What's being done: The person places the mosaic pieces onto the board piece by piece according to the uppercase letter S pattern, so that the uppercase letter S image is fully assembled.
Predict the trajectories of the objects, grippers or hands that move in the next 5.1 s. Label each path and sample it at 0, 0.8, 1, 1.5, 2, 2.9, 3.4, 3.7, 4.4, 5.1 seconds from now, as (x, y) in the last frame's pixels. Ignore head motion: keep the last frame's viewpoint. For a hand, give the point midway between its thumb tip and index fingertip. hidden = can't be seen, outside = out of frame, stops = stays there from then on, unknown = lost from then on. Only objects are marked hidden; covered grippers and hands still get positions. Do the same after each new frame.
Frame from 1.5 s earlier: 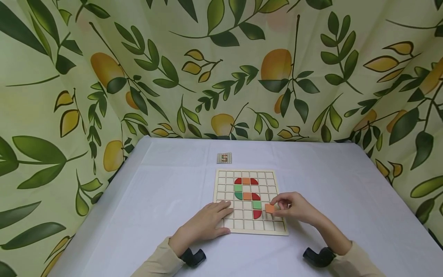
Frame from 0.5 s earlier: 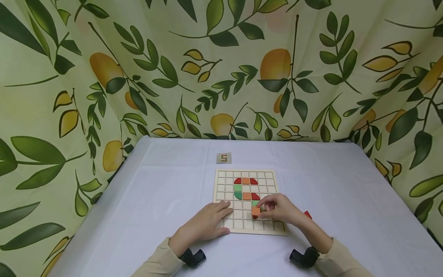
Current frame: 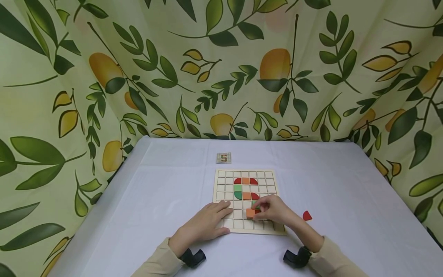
right hand: (254, 216) (252, 217) (252, 217) (252, 217) (256, 217) (275, 214) (284, 211) (289, 210) (299, 211) (308, 214)

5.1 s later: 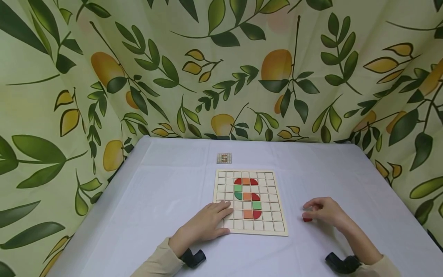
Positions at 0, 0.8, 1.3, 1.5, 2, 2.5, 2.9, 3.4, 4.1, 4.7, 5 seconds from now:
red quarter-circle mosaic tile: (307, 218) (307, 217) (303, 213) (302, 212) (302, 213) (302, 212) (300, 210) (296, 209) (289, 206) (283, 204) (279, 204)
right hand: (308, 215) (311, 219) (307, 216) (307, 215) (309, 217) (308, 216) (307, 215) (303, 213) (295, 212) (289, 210) (285, 210)

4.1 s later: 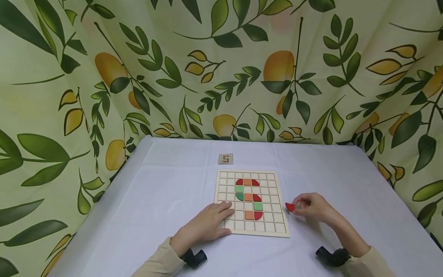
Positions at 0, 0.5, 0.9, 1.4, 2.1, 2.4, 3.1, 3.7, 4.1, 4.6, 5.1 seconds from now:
red quarter-circle mosaic tile: (290, 207) (284, 205) (281, 205) (276, 205) (270, 206) (267, 206) (259, 208) (252, 210) (248, 211) (243, 212) (241, 213)
right hand: (297, 213) (291, 211) (287, 211) (282, 211) (276, 212) (272, 213) (264, 214) (256, 215) (252, 217) (248, 217) (245, 219)

